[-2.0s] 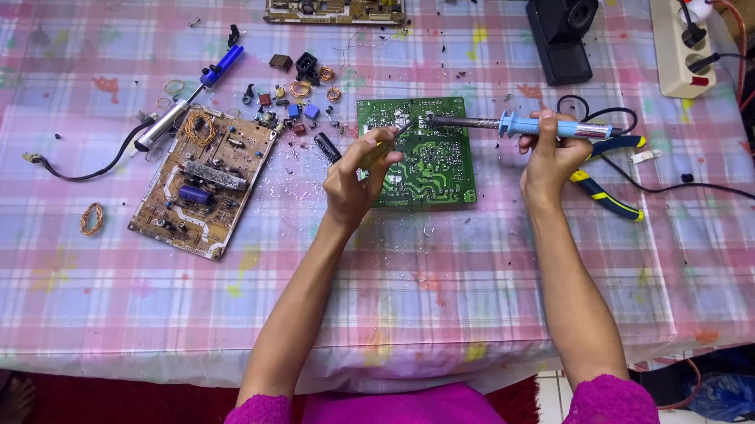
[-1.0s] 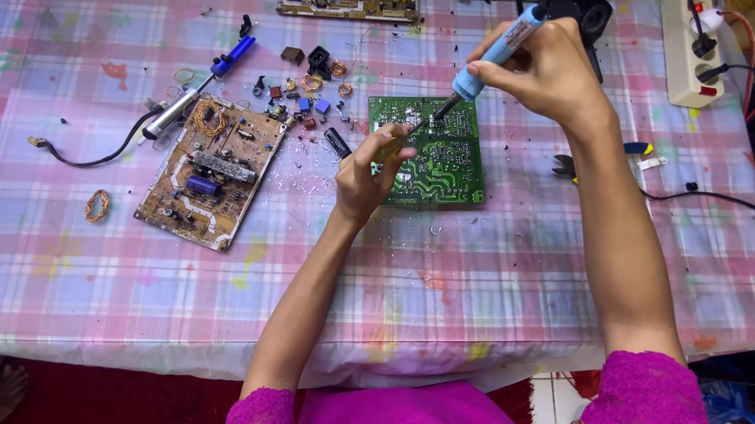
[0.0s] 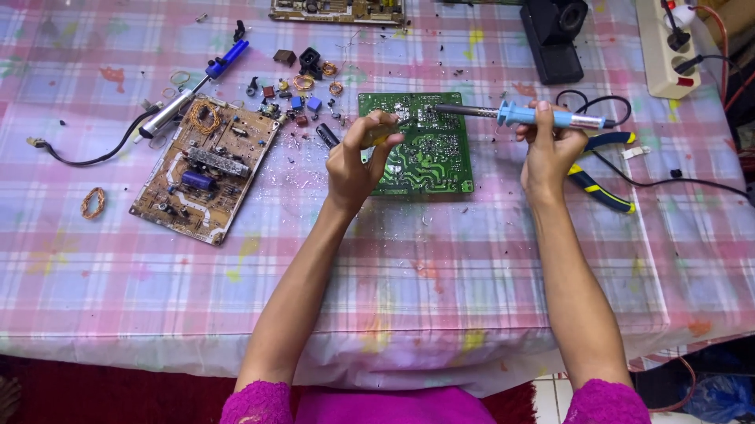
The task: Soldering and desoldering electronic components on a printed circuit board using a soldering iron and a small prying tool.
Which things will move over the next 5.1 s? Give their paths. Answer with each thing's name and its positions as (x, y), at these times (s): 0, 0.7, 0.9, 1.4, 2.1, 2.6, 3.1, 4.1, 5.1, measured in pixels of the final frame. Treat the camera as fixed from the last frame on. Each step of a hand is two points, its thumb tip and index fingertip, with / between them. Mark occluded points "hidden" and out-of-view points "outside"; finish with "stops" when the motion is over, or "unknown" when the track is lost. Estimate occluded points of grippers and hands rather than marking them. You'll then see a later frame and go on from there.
light blue soldering iron: (519, 114) (509, 125) (511, 125) (512, 127) (512, 127) (511, 126) (516, 127) (500, 117) (510, 134)
right hand: (542, 101)/(534, 105) (536, 111)/(527, 116) (538, 112)/(529, 117) (539, 114)/(530, 119) (539, 114)/(531, 119) (538, 112)/(530, 117) (544, 114)/(533, 119) (507, 106)/(506, 112) (533, 123)/(528, 132)

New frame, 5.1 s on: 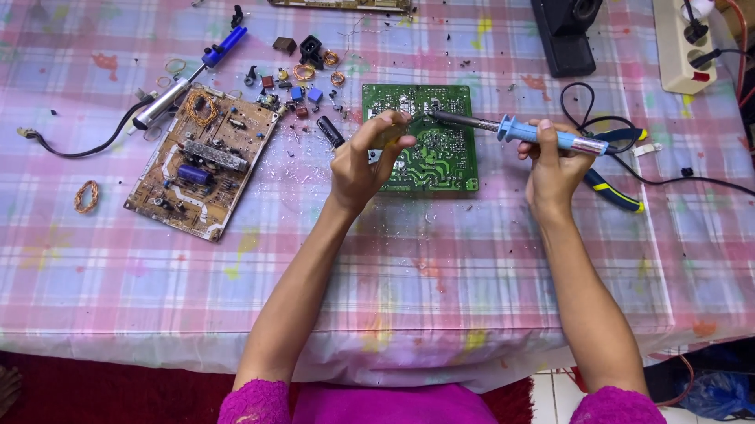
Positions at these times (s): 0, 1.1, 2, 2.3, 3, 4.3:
light blue soldering iron: (519, 131) (497, 153) (506, 146) (510, 140) (482, 50) (534, 113)
yellow-handled screwdriver: (398, 130) (400, 131) (398, 133) (398, 133) (395, 132) (405, 115)
right hand: (545, 119)/(538, 128) (497, 158)/(497, 156) (520, 142)/(515, 143) (522, 134)/(519, 137) (479, 53)/(476, 43) (557, 102)/(558, 108)

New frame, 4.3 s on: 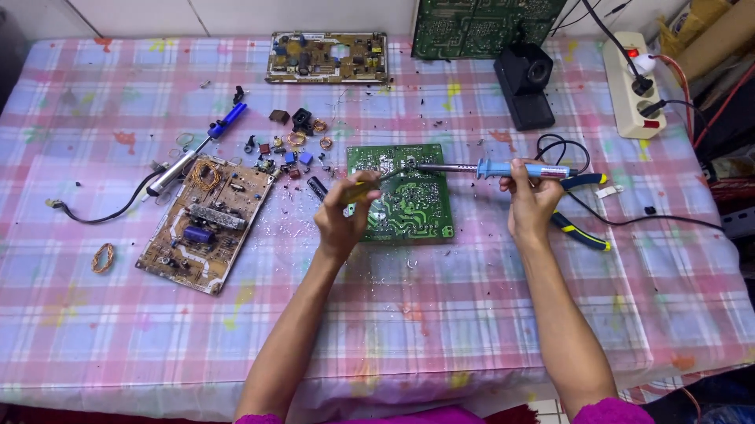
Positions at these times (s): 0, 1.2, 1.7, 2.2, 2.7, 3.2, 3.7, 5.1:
light blue soldering iron: (495, 168) (485, 174) (486, 174) (494, 172) (495, 172) (494, 173) (490, 173) (436, 124)
yellow-handled screwdriver: (375, 183) (351, 178) (355, 180) (360, 179) (351, 175) (352, 175) (351, 176) (344, 187)
left hand: (377, 187)/(355, 178) (356, 180)/(331, 173) (359, 181)/(335, 174) (359, 182)/(335, 172) (346, 177)/(324, 168) (347, 176)/(325, 167) (346, 177)/(323, 167) (342, 195)/(320, 187)
right hand: (513, 160)/(516, 164) (507, 164)/(509, 168) (509, 166)/(511, 169) (516, 164)/(517, 167) (518, 163)/(519, 167) (517, 164)/(518, 168) (513, 165)/(514, 169) (428, 116)/(436, 111)

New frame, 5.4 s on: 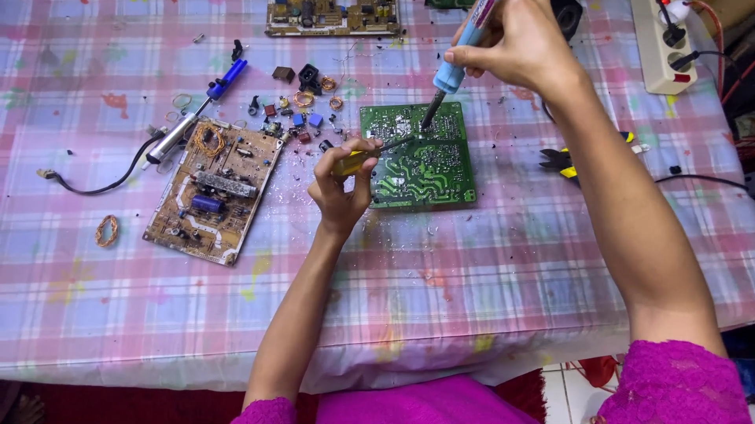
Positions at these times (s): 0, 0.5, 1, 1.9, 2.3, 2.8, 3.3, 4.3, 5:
light blue soldering iron: (454, 65) (457, 59) (504, 127) (522, 155) (518, 156) (508, 155) stops
yellow-handled screwdriver: (375, 151) (369, 151) (373, 151) (391, 147) (393, 149) (389, 148) stops
left hand: (374, 162)/(350, 150) (370, 160)/(346, 152) (371, 155)/(349, 150) (391, 154)/(369, 147) (397, 154)/(376, 147) (391, 155)/(370, 150) (382, 155)/(360, 150) stops
right hand: (445, 58)/(456, 49) (450, 50)/(468, 49) (502, 125)/(506, 121) (542, 155)/(544, 153) (537, 158)/(540, 156) (527, 152)/(530, 150) stops

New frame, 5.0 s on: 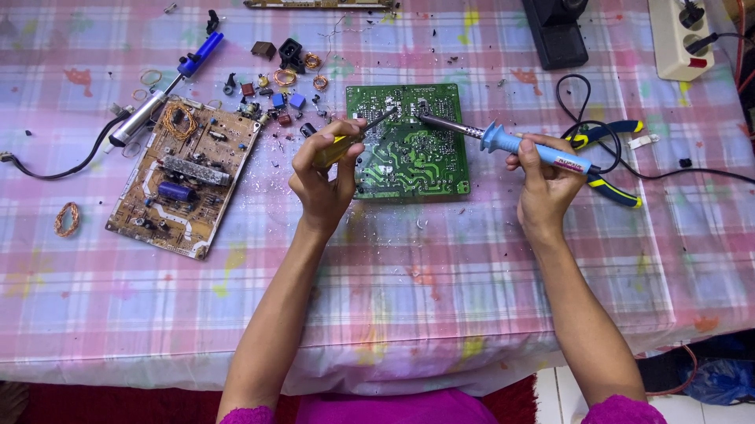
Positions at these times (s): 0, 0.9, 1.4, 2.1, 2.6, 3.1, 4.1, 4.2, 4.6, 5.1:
light blue soldering iron: (504, 140) (450, 47) (503, 97) (513, 123) (506, 106) (475, 64) (631, 105) (632, 106) (652, 110) (657, 32)
yellow-handled screwdriver: (357, 133) (320, 124) (335, 131) (334, 128) (333, 126) (304, 165) (357, 91) (356, 88) (332, 143) (314, 184)
square green circuit board: (407, 140) (407, 140) (407, 140) (407, 140) (407, 140) (406, 144) (429, 84) (427, 81) (428, 100) (416, 124)
left hand: (359, 142)/(332, 136) (325, 137)/(291, 133) (342, 141)/(311, 136) (337, 134)/(310, 126) (333, 132)/(306, 124) (375, 187)/(371, 182) (361, 76)/(370, 78) (362, 75)/(371, 75) (372, 91)/(375, 106) (363, 189)/(387, 183)
right hand: (526, 139)/(528, 137) (463, 39)/(465, 33) (526, 85)/(531, 84) (539, 115)/(542, 117) (523, 90)/(528, 98) (469, 39)/(473, 46) (657, 104)/(645, 106) (658, 105)/(646, 107) (678, 112)/(666, 114) (670, 26)/(663, 31)

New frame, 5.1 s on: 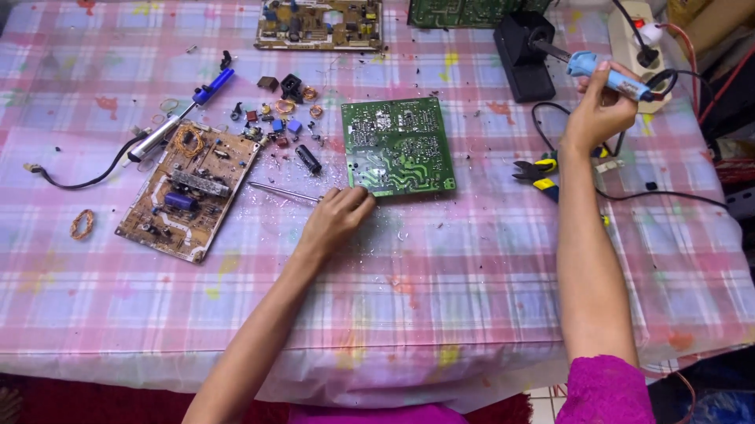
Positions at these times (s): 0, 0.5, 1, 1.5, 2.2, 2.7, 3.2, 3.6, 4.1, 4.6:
light blue soldering iron: (592, 68) (560, 75) (554, 79) stops
yellow-handled screwdriver: (304, 198) (300, 193) (371, 190) (501, 170) (449, 201) (424, 196) (397, 201) (361, 202) (442, 249) (488, 265)
square green circuit board: (398, 146) (399, 148) (398, 151) (398, 151) (415, 123) (414, 116) (417, 115) (412, 122) (402, 150) (396, 160)
left hand: (350, 204)/(371, 198) (344, 200)/(364, 193) (411, 255)/(407, 257) (374, 193)/(377, 188) (377, 104)/(368, 119) (386, 97)/(368, 114) (385, 97)/(369, 114) (394, 106)/(376, 125) (371, 183)/(366, 194) outside
right hand: (609, 65)/(605, 69) (559, 87)/(574, 83) (384, 206)/(369, 222) (489, 205)/(488, 183) (442, 223)/(448, 208) (419, 218)/(425, 198) (400, 227)/(405, 207) (367, 224)/(371, 216) (461, 273)/(454, 249) (519, 294)/(498, 266)

